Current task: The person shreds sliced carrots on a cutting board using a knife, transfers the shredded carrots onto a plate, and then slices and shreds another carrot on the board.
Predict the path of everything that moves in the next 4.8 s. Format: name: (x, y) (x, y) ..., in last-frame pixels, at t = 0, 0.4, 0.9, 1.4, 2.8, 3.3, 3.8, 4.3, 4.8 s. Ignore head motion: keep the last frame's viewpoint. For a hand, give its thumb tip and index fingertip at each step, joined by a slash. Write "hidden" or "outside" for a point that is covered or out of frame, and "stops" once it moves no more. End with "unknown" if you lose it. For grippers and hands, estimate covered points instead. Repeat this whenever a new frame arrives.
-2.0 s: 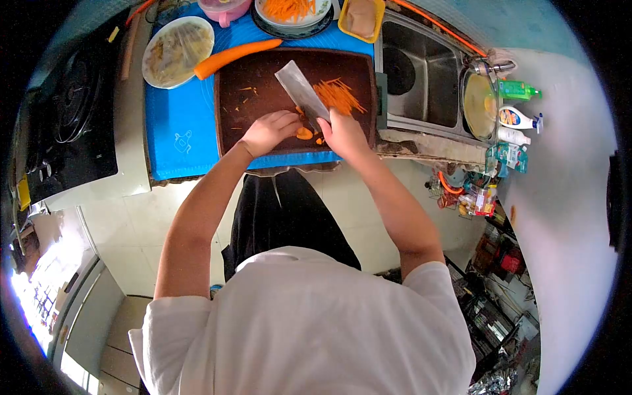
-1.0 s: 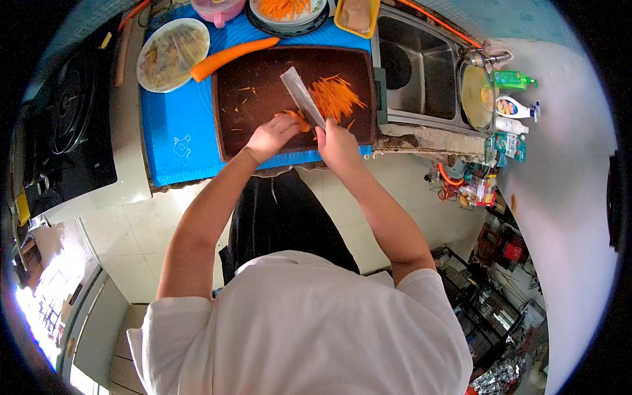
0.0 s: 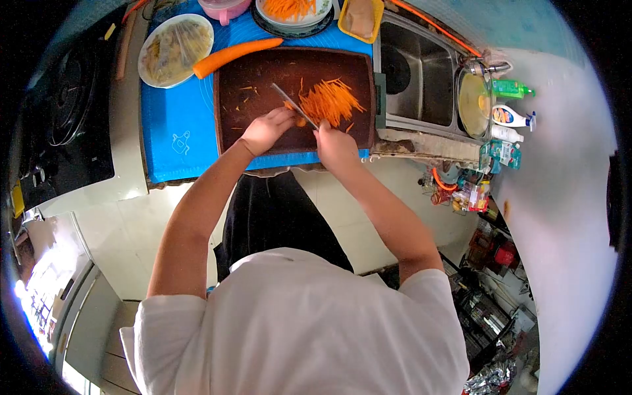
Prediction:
stack of carrot slices: (296, 117) (297, 118) (298, 119) (296, 120) (295, 122) (286, 121) (266, 124) (286, 128) (287, 127)
left hand: (282, 130)/(293, 120) (282, 128)/(293, 119) (282, 131)/(293, 120) (280, 129)/(290, 119) (279, 132)/(291, 121) (278, 130)/(280, 116) (262, 136)/(262, 128) (282, 130)/(290, 121) (283, 128)/(290, 118)

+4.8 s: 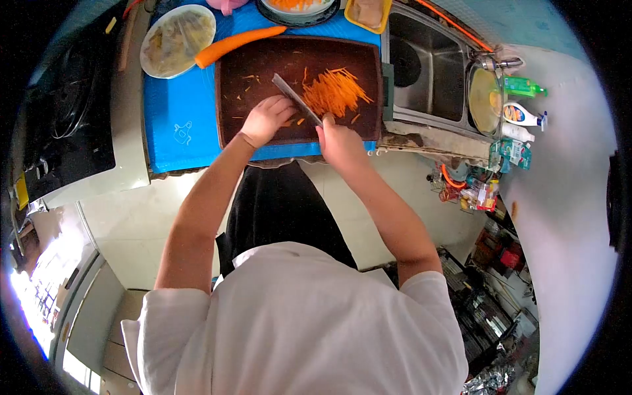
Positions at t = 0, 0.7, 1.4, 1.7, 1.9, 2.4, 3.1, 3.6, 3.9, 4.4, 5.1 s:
steel cleaver: (296, 98) (313, 94) (301, 100) (279, 108) (315, 87) (295, 101) (290, 96) (292, 97) (291, 92) (293, 92) (282, 94)
stack of carrot slices: (289, 118) (294, 108) (264, 115) (250, 113) (285, 115) (298, 115) (297, 115) (296, 116) (296, 117) hidden hidden
left hand: (285, 118)/(293, 108) (291, 115)/(295, 104) (261, 122)/(264, 108) (239, 120)/(247, 110) (268, 123)/(285, 113) (279, 123)/(291, 111) (278, 123)/(289, 112) stops
right hand: (320, 128)/(330, 127) (330, 124)/(342, 124) (320, 131)/(331, 128) (302, 134)/(311, 130) (329, 115)/(340, 117) (316, 134)/(324, 131) (311, 127)/(322, 126) (313, 128)/(324, 126) (312, 125)/(323, 123) (313, 123)/(324, 123) (303, 124)/(313, 123)

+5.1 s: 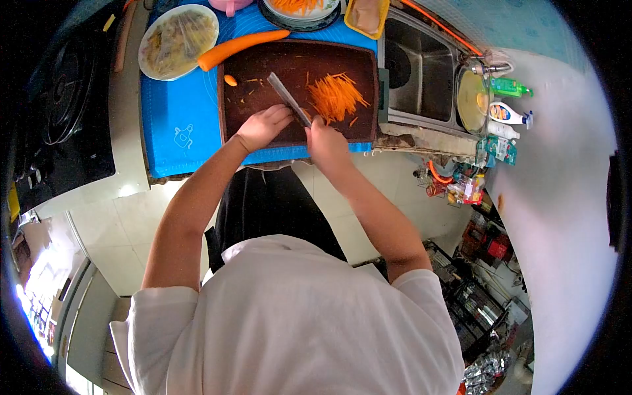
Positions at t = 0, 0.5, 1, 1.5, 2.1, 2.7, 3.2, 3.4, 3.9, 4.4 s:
steel cleaver: (288, 99) (296, 105) (330, 111) (348, 128) (349, 129) (391, 101) (364, 96) (346, 95) (379, 54) (331, 4)
pile of shredded carrot: (336, 96) (336, 96) (353, 93) (359, 88) (358, 88) (350, 92) (344, 91) (343, 88) (376, 40) outside
left hand: (278, 128)/(290, 117) (248, 129)/(254, 120) (260, 86)/(264, 73) (360, 119)/(370, 69) (370, 101)/(377, 65) (357, 109)/(337, 78) (369, 99)/(359, 75) (364, 95)/(361, 80) (391, 50)/(394, 35) outside
right hand: (309, 129)/(318, 128) (314, 132)/(324, 132) (367, 140)/(372, 135) (385, 130)/(387, 126) (384, 135)/(385, 132) (402, 120)/(401, 126) (378, 113)/(382, 116) (365, 117)/(371, 121) (384, 82)/(384, 86) (338, 17)/(341, 27)

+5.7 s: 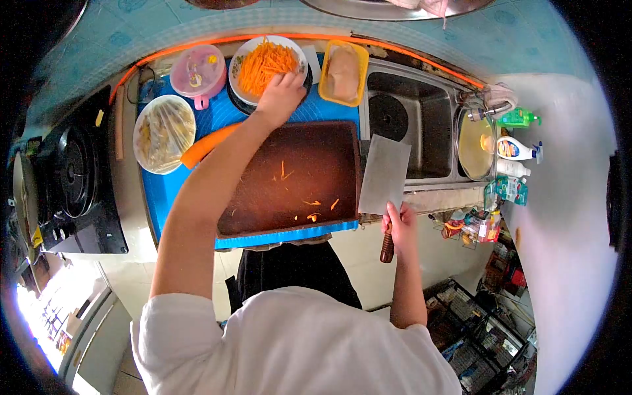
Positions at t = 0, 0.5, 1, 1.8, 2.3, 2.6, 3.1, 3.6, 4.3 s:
steel cleaver: (384, 176) (390, 185) (365, 212) (348, 220) (311, 205) (311, 166) (315, 104) (372, 157) (358, 175)
left hand: (297, 98)/(301, 91) (294, 94)/(296, 90) (290, 147)/(282, 138) (307, 200)/(300, 172) (319, 217)/(308, 183) (328, 195)/(299, 147) (284, 72)/(266, 49) (255, 120)/(252, 117) (216, 145)/(217, 133)
right hand: (389, 204)/(392, 212) (396, 214)/(396, 223) (370, 234)/(370, 239) (348, 242)/(349, 244) (311, 232)/(313, 233) (313, 204)/(314, 203) (322, 131)/(323, 130) (377, 187)/(376, 191) (368, 205)/(369, 208)

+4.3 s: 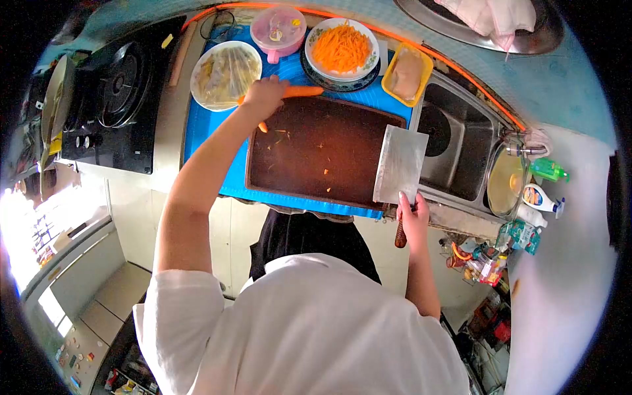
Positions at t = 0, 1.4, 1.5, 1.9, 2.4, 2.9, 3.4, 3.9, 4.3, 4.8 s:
steel cleaver: (400, 165) (369, 151) (369, 151) (369, 151) (369, 151) (365, 146) (415, 158) (400, 166) (401, 166) (377, 149)
small carrot end piece: (263, 126) (384, 216) (395, 232) (420, 222) hidden hidden hidden hidden hidden hidden
long peeled carrot: (287, 92) (287, 92) (287, 92) (287, 92) (287, 92) (288, 90) (321, 150) (330, 152) (324, 165) (325, 165)
left hand: (277, 98)/(281, 87) (401, 243)/(410, 232) (412, 259)/(423, 247) (428, 251)/(433, 240) (271, 145)/(259, 129) (281, 95)/(284, 83) (321, 143)/(314, 139) (320, 158)/(329, 138) (327, 173)/(324, 143) (322, 163)/(323, 156)
right hand: (402, 195)/(402, 198) (406, 248)/(405, 240) (414, 260)/(412, 252) (423, 236)/(423, 232) (414, 230)/(415, 229) (362, 189)/(375, 175) (411, 190)/(410, 189) (407, 200)/(407, 198) (408, 201)/(409, 197) (382, 187)/(390, 170)

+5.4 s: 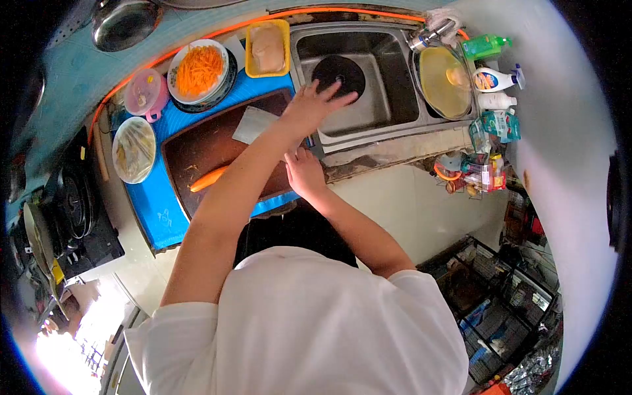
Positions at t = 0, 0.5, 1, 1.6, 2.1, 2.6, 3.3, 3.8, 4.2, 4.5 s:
steel cleaver: (259, 127) (260, 134) (252, 151) (251, 167) (265, 151) (249, 166) (254, 170) (242, 159) (257, 170) (235, 155)
left hand: (321, 105)/(352, 92) (243, 183)/(247, 163) (246, 178)/(253, 162) (244, 180)/(250, 167) (242, 172)/(247, 158) (244, 179)/(249, 169) (242, 181)/(248, 171) (243, 178)/(247, 168) stops
right hand: (292, 165)/(286, 146) (288, 157)/(285, 144) (278, 170)/(283, 167) (294, 185)/(287, 173) (299, 173)/(297, 166) (287, 185)/(283, 174) (295, 197)/(294, 189) (279, 176)/(275, 169) (296, 192)/(295, 186) (272, 173)/(270, 166)

